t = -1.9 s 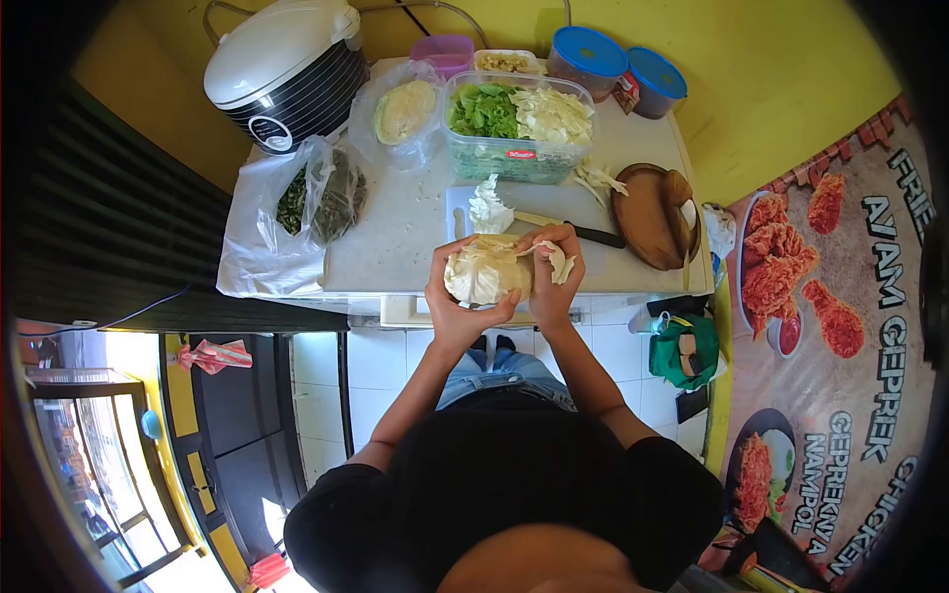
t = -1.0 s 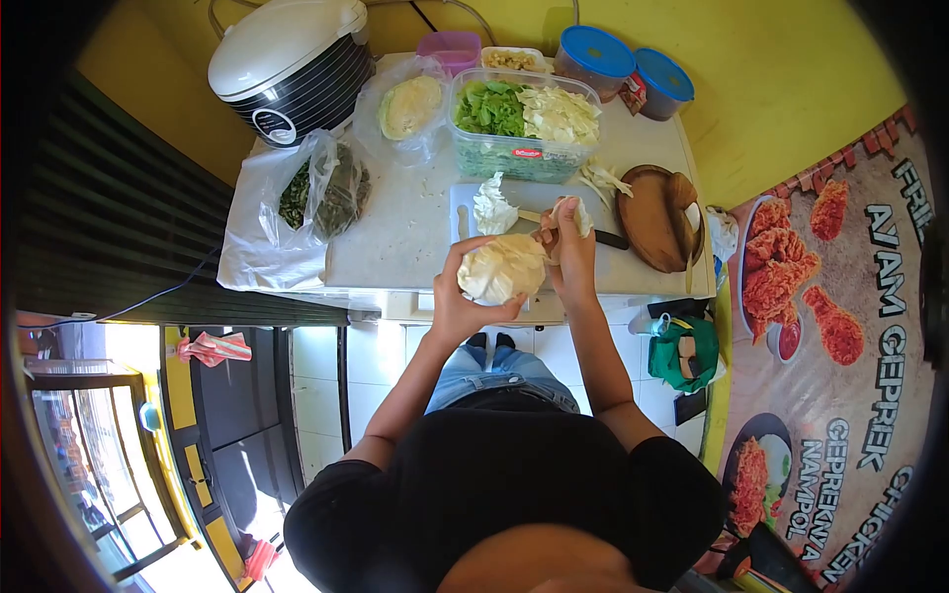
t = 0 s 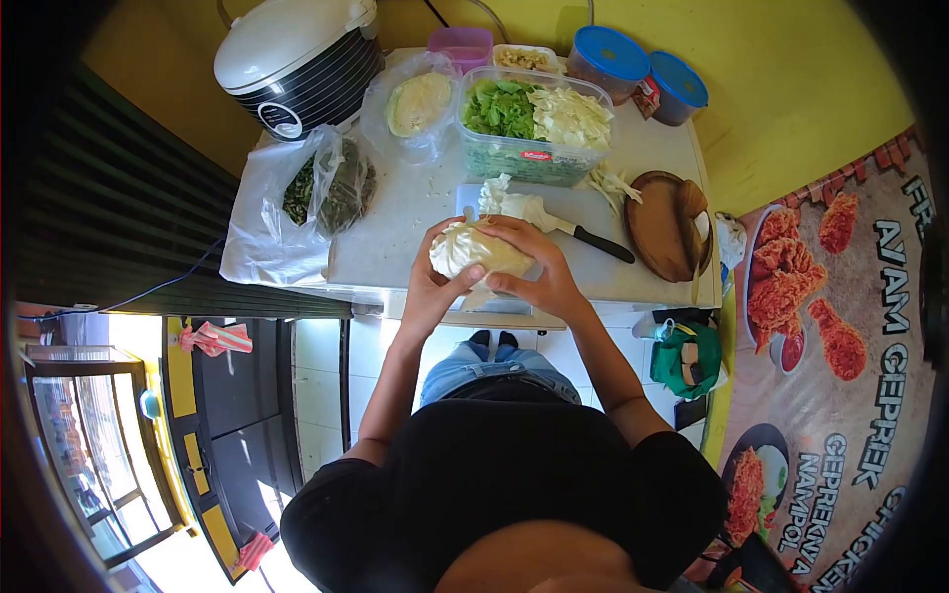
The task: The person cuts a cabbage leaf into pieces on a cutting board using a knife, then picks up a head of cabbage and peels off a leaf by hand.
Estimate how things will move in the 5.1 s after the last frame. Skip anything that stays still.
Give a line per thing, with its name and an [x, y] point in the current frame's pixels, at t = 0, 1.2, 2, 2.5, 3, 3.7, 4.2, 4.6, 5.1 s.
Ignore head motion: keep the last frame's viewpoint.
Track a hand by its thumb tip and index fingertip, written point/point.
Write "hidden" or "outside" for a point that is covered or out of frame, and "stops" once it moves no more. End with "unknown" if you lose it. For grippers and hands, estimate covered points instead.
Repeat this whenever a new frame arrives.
pale cabbage head: [479, 252] [482, 215] [475, 251] [478, 265] [480, 278] [479, 261] [488, 249] [480, 271] [485, 281]
left hand: [480, 265]/[461, 217] [438, 199]/[467, 199] [433, 237]/[456, 226] [465, 277]/[459, 240] [485, 290]/[463, 240] [447, 258]/[462, 244] [474, 266]/[457, 231] [489, 280]/[463, 242] [494, 290]/[474, 250]
right hand: [486, 285]/[480, 235] [490, 247]/[494, 177] [515, 237]/[498, 216] [533, 217]/[509, 215] [515, 243]/[502, 253] [538, 204]/[540, 196] [511, 242]/[505, 218] [507, 260]/[505, 259] [519, 237]/[516, 236]

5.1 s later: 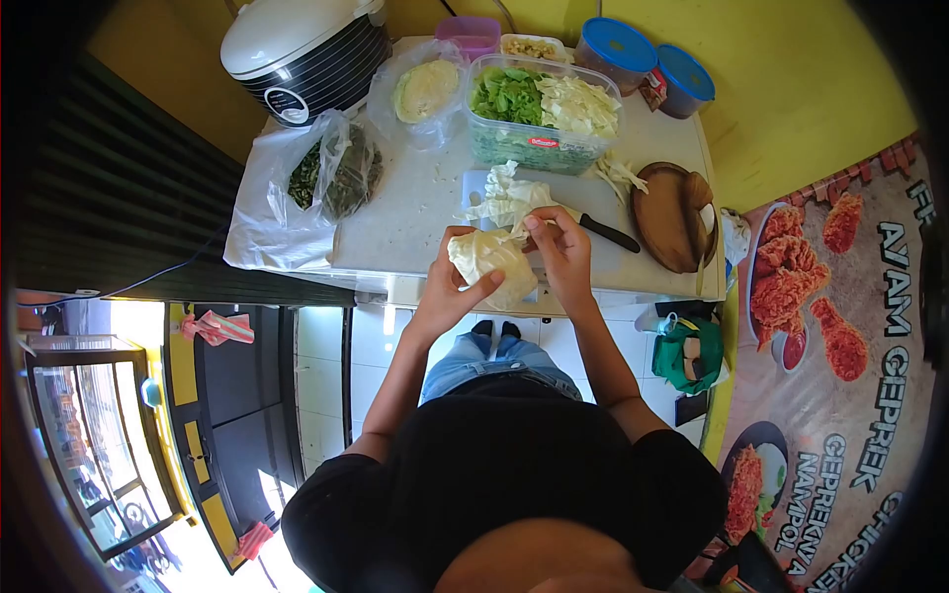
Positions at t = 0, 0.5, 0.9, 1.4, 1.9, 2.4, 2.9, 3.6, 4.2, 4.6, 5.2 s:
pale cabbage head: [491, 265] [490, 278] [488, 286] [499, 291] [471, 243] [467, 238] [487, 257] [498, 270] [503, 281] [506, 285] [499, 268]
small cabbage leaf piece: hidden hidden hidden [562, 210] [544, 193] stops
large curled cabbage leaf: hidden hidden hidden hidden hidden hidden hidden [518, 241] [534, 240] [538, 251] [533, 273]
left hand: [500, 275]/[481, 234] [504, 295]/[477, 216] [499, 303]/[489, 223] [504, 305]/[497, 242] [422, 224]/[474, 214] [420, 217]/[477, 213] [513, 284]/[479, 240] [515, 301]/[485, 252] [509, 330]/[490, 256] [506, 335]/[492, 255] [526, 306]/[473, 213]
right hand: [526, 222]/[523, 222] [508, 284]/[490, 235] [507, 267]/[494, 252] [569, 200]/[555, 189] [524, 237]/[540, 185] [511, 267]/[505, 243] [515, 274]/[510, 255] [529, 231]/[526, 230] [550, 219]/[525, 220] [499, 269]/[524, 209] [496, 265]/[492, 228]

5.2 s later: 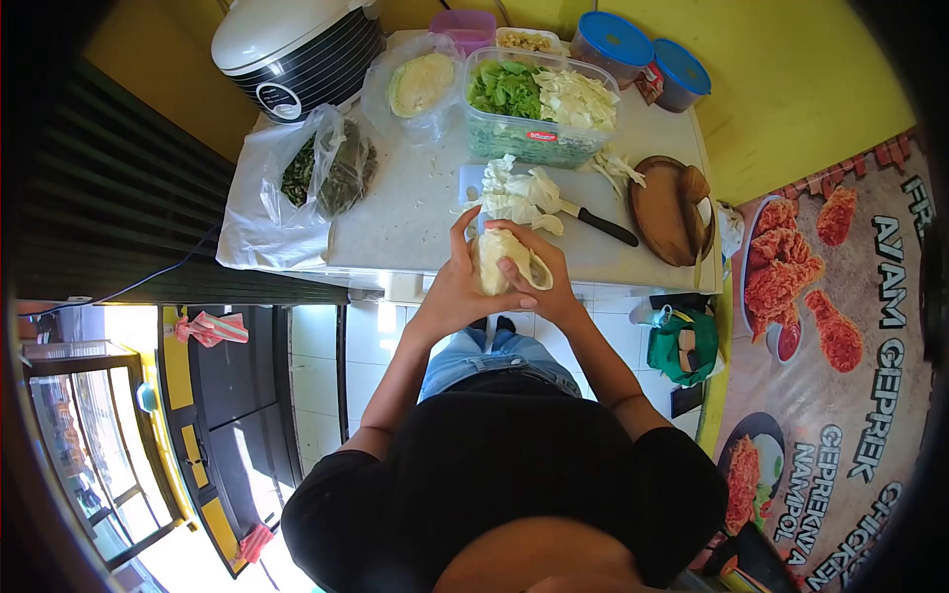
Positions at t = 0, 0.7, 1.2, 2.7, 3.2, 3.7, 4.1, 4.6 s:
pale cabbage head: [500, 264] [509, 266] [513, 266] [453, 217] [482, 221] [489, 236] [494, 242] [487, 245]
large curled cabbage leaf: [535, 268] [554, 231] [545, 195] [510, 189] [520, 180] stops
thin cabbage scrap: hidden hidden hidden hidden hidden hidden [546, 223] [550, 188]
left hand: [528, 302]/[472, 208] [524, 294]/[475, 199] [523, 300]/[491, 196] [412, 193]/[468, 193] [474, 227]/[447, 194] [514, 276]/[461, 199] [515, 281]/[466, 206] [493, 270]/[452, 208]
right hand: [497, 261]/[492, 224] [528, 220]/[510, 229] [532, 188]/[510, 206] [501, 238]/[525, 160] [487, 258]/[490, 208] [508, 253]/[510, 240] [538, 221]/[542, 221] [553, 185]/[550, 176]

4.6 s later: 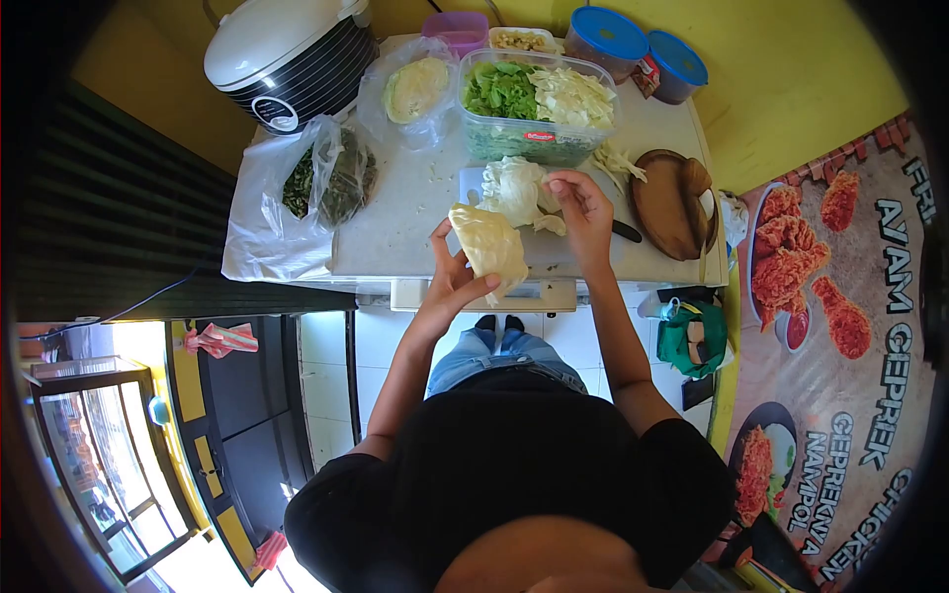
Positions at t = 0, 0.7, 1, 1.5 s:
left hand: [496, 274]/[453, 213] [503, 264]/[435, 216] [482, 235]/[483, 213] [455, 227]/[470, 213]
right hand: [552, 185]/[549, 177] [522, 222]/[490, 207] [523, 226]/[504, 198] [505, 270]/[500, 240]

